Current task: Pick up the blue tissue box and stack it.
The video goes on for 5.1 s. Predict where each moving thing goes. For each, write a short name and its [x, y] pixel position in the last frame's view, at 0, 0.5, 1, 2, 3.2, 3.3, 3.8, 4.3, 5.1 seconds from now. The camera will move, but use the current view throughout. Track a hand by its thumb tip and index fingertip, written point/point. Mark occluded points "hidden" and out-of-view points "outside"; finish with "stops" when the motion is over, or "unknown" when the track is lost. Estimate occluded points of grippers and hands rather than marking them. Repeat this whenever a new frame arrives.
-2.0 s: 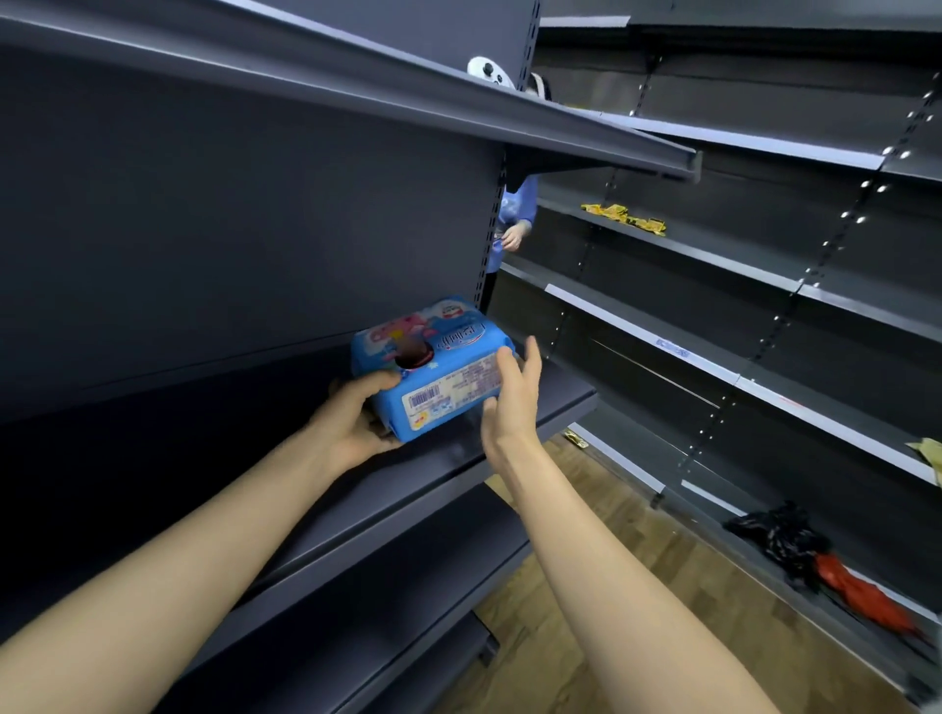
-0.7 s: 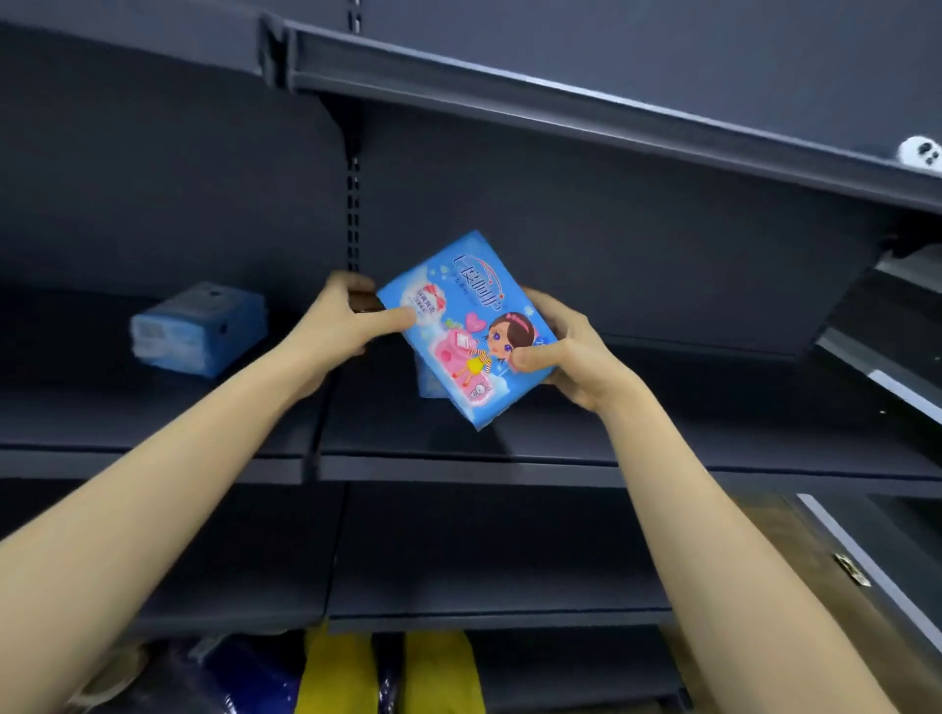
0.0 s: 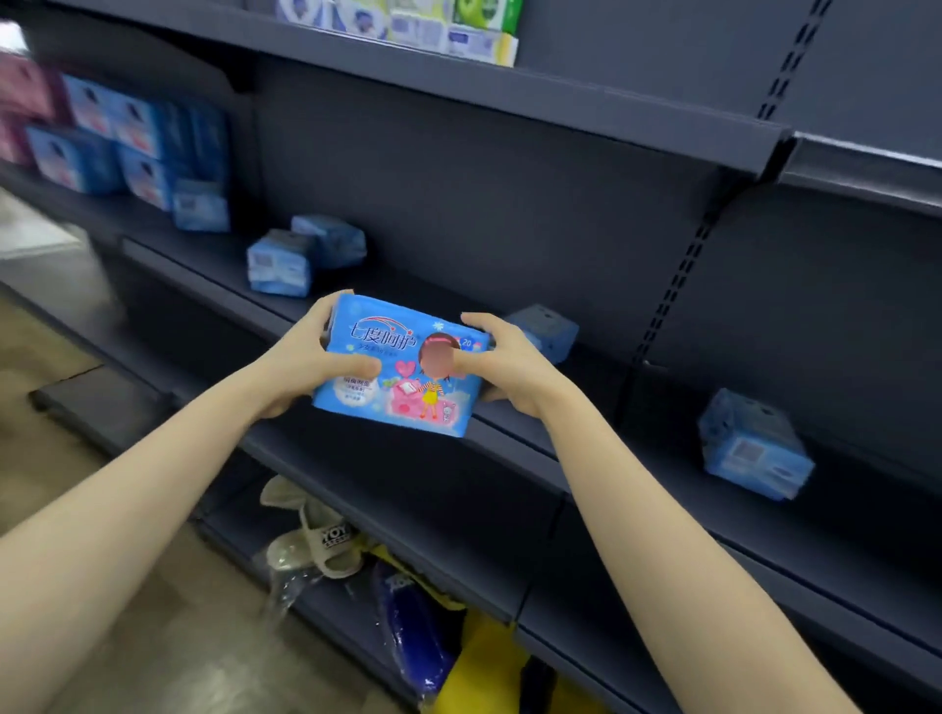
large blue tissue pack with cartoon girl: [400, 365] [262, 375] [189, 426] outside outside outside outside outside [26, 158]
left hand: [386, 378]/[364, 299] [255, 380]/[238, 343] [196, 419]/[148, 398] outside outside outside outside outside outside
right hand: [436, 364]/[455, 318] [292, 369]/[295, 340] [209, 417]/[206, 372] outside outside outside outside outside [7, 169]/[33, 148]

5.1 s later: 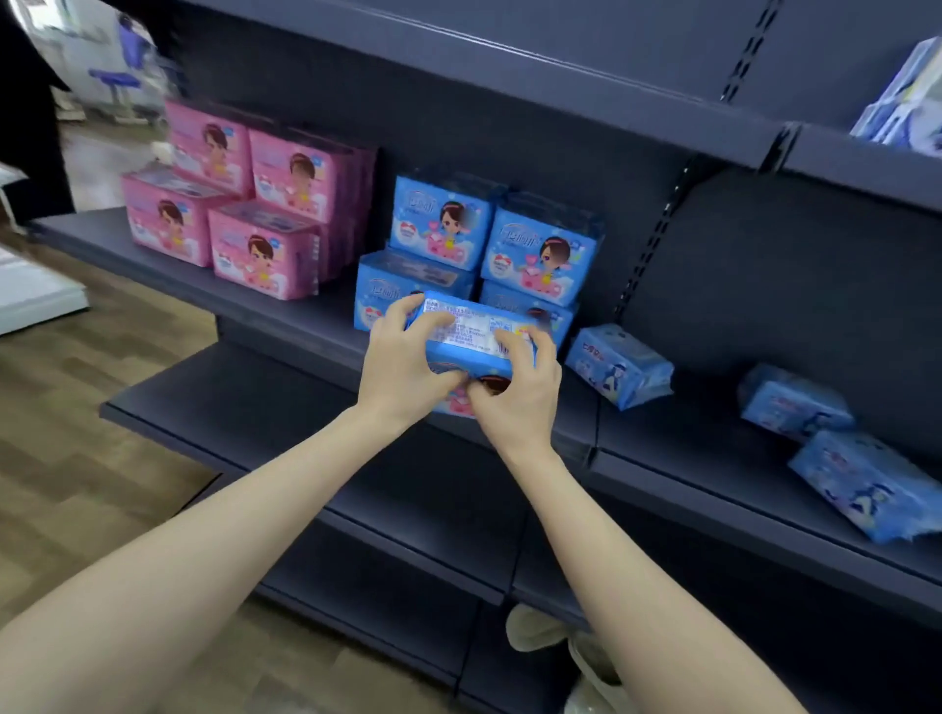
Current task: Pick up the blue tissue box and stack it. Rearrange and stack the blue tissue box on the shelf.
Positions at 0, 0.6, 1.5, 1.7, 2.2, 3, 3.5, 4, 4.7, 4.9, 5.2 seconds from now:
large blue tissue pack with cartoon girl: [465, 350] [519, 345] [513, 346] [512, 344] [506, 339] [488, 340] stops
small blue tissue pack with red lettering: [620, 367] [620, 367] [620, 367] [620, 367] [620, 367] [624, 362] [619, 364] [662, 366] [678, 375] [669, 378] [664, 382]
left hand: [459, 374]/[447, 321] [507, 343]/[505, 297] [493, 334]/[502, 292] [494, 332]/[505, 290] [521, 330]/[543, 298] [629, 382]/[624, 325] [603, 357]/[591, 338] [629, 369]/[644, 323] [670, 384]/[652, 329] [660, 381]/[644, 331] [656, 400]/[638, 342]
right hand: [474, 384]/[494, 342] [516, 349]/[541, 313] [502, 345]/[535, 308] [501, 343]/[536, 308] [535, 356]/[550, 317] [661, 413]/[674, 376] [618, 394]/[649, 355] [686, 369]/[683, 373] [746, 351]/[697, 384] [702, 359]/[706, 357] [680, 393]/[697, 356]

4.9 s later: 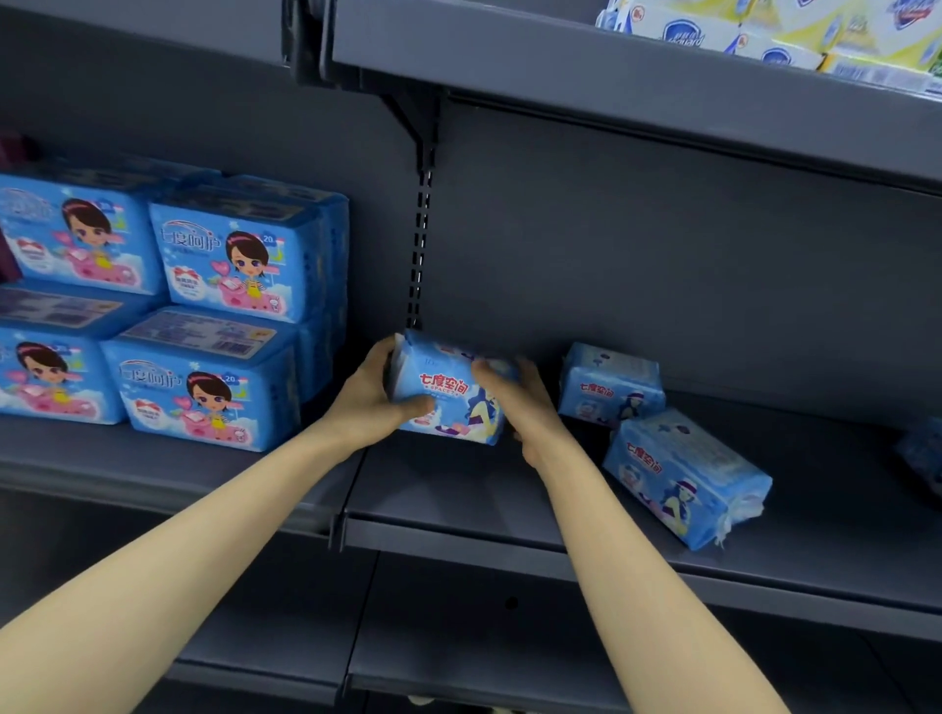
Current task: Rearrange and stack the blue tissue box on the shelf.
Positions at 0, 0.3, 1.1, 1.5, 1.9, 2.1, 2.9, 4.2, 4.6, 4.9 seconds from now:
small blue tissue pack with red lettering: [449, 390] [451, 396] [481, 364] [490, 341] [487, 346] [487, 347] [483, 339] [491, 349] stops
small blue tissue pack with red lettering: [687, 478] [687, 478] [687, 478] [687, 478] [687, 478] [687, 478] [687, 478] [676, 443] [663, 443] [646, 463]
left hand: [431, 400]/[409, 336] [439, 421]/[417, 349] [466, 362]/[474, 324] [472, 337]/[483, 306] [470, 340]/[482, 312] [469, 346]/[481, 316] [513, 372]/[523, 334] [602, 471]/[601, 375] [629, 456]/[610, 377] [635, 478]/[625, 370]
right hand: [472, 363]/[491, 355] [463, 407]/[482, 355] [497, 378]/[493, 326] [500, 353]/[503, 305] [496, 356]/[501, 312] [498, 358]/[500, 315] [514, 344]/[541, 292] [674, 423]/[666, 424] [687, 407]/[677, 437] [674, 406]/[663, 452]

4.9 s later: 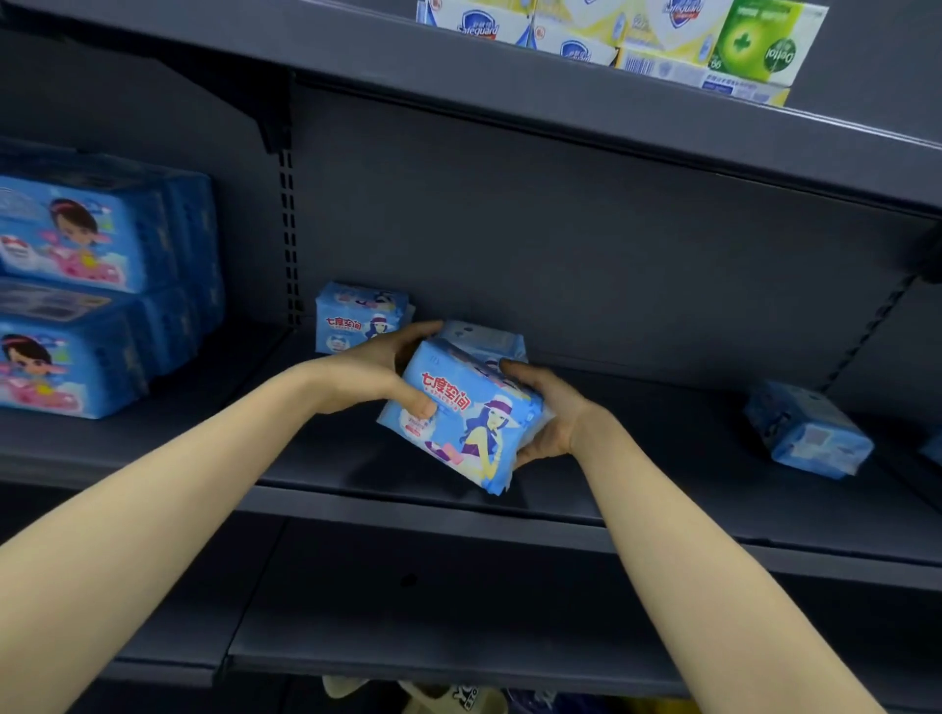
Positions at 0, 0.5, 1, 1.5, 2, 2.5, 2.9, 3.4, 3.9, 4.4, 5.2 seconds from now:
small blue tissue pack with red lettering: [462, 412] [425, 409] [418, 418] [382, 322] [358, 261] [364, 262] stops
small blue tissue pack with red lettering: [484, 345] [484, 345] [484, 345] [484, 345] [484, 345] [484, 345] [484, 345] [484, 345] [468, 357] [473, 360] [494, 352]
left hand: [435, 420]/[450, 330] [415, 419]/[402, 339] [400, 422]/[403, 377] [373, 319]/[380, 267] [343, 265]/[348, 223] [346, 266]/[353, 232] [347, 270]/[351, 237] [353, 261]/[351, 224] [412, 315]/[417, 272] [440, 379]/[423, 322] [467, 384]/[465, 304]
right hand: [499, 363]/[483, 404] [424, 429]/[413, 364] [428, 425]/[416, 373] [393, 331]/[385, 279] [372, 270]/[370, 231] [389, 285]/[385, 248] [384, 270]/[381, 233] [387, 279]/[395, 234] [463, 346]/[469, 298] [493, 390]/[514, 332] [507, 352]/[543, 325]

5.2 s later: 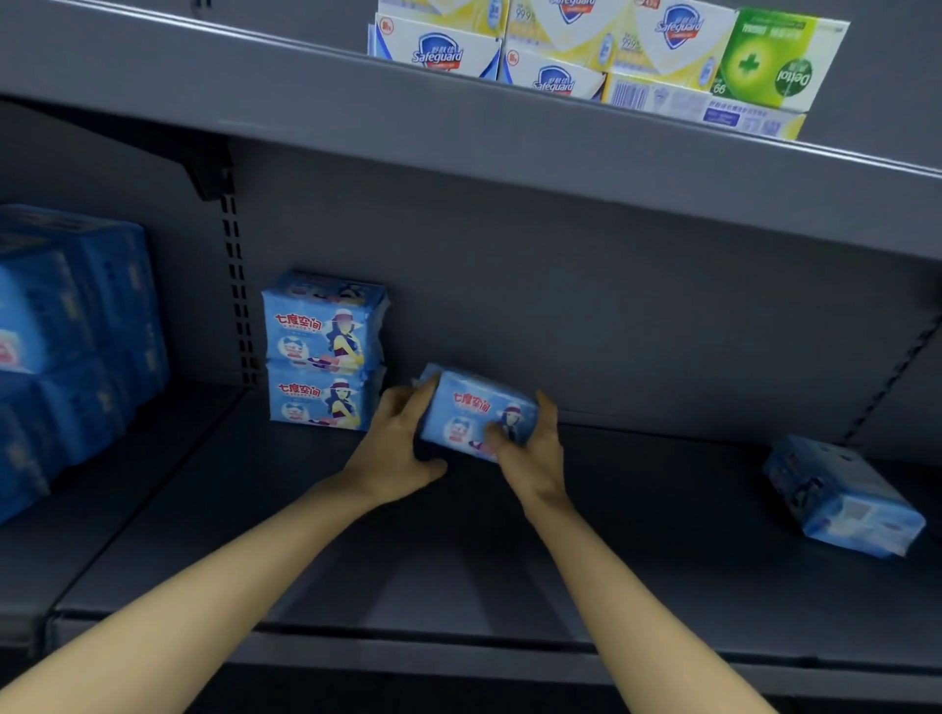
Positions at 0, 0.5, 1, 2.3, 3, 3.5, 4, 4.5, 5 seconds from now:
small blue tissue pack with red lettering: [475, 417] [480, 416] [442, 428] [343, 448] [316, 433] [322, 431] [320, 428] [320, 429] [312, 424]
left hand: [442, 462]/[437, 366] [476, 449]/[441, 331] [436, 446]/[391, 361] [313, 468]/[306, 396] [276, 430]/[288, 386] [280, 427]/[293, 384] [276, 429]/[294, 384] [281, 419]/[293, 375] [440, 471]/[464, 418]
right hand: [488, 422]/[531, 384] [541, 393]/[547, 383] [469, 435]/[487, 379] [328, 468]/[351, 410] [310, 438]/[315, 394] [321, 437]/[322, 385] [314, 436]/[320, 383] [322, 434]/[329, 386] [458, 478]/[493, 439]

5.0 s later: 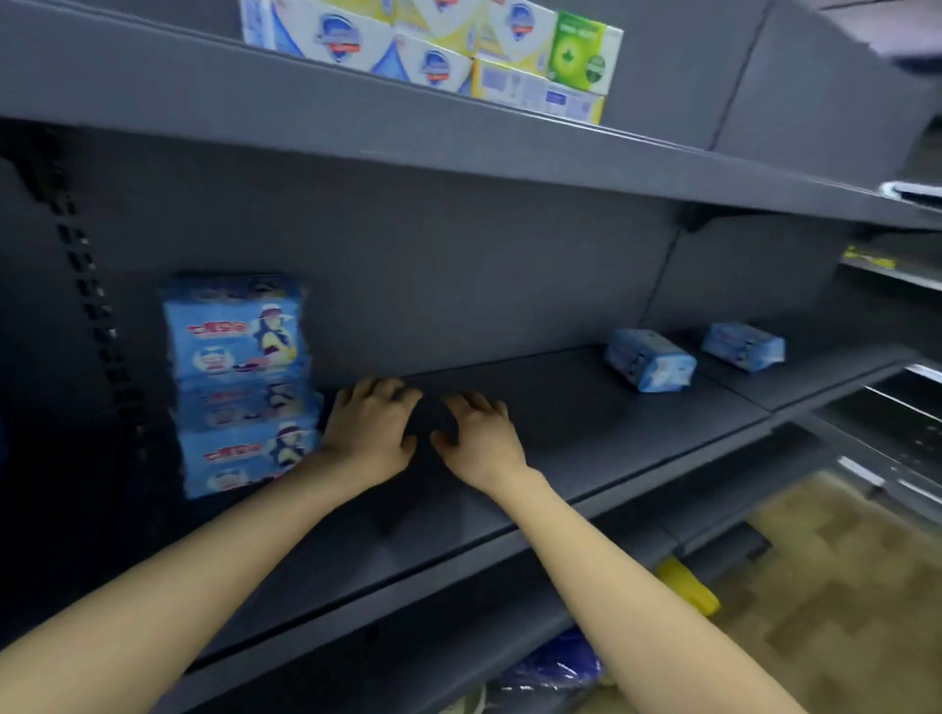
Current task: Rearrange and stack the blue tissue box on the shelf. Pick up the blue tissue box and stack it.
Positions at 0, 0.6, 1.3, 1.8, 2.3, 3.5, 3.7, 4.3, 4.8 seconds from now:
small blue tissue pack with red lettering: [649, 361] [649, 361] [649, 361] [644, 361] [625, 368] [604, 385] [590, 385] [508, 475] outside
left hand: [418, 427]/[419, 379] [638, 454]/[639, 419] [714, 438]/[709, 405] [664, 377]/[660, 356] [617, 353]/[608, 332] [667, 394]/[639, 360] [646, 396]/[607, 353] [583, 486]/[510, 444] outside
right hand: [433, 428]/[445, 389] [665, 454]/[673, 419] [745, 449]/[747, 418] [673, 382]/[680, 349] [636, 362]/[652, 338] [672, 333]/[652, 355] [663, 380]/[643, 344] [588, 478]/[544, 426] outside

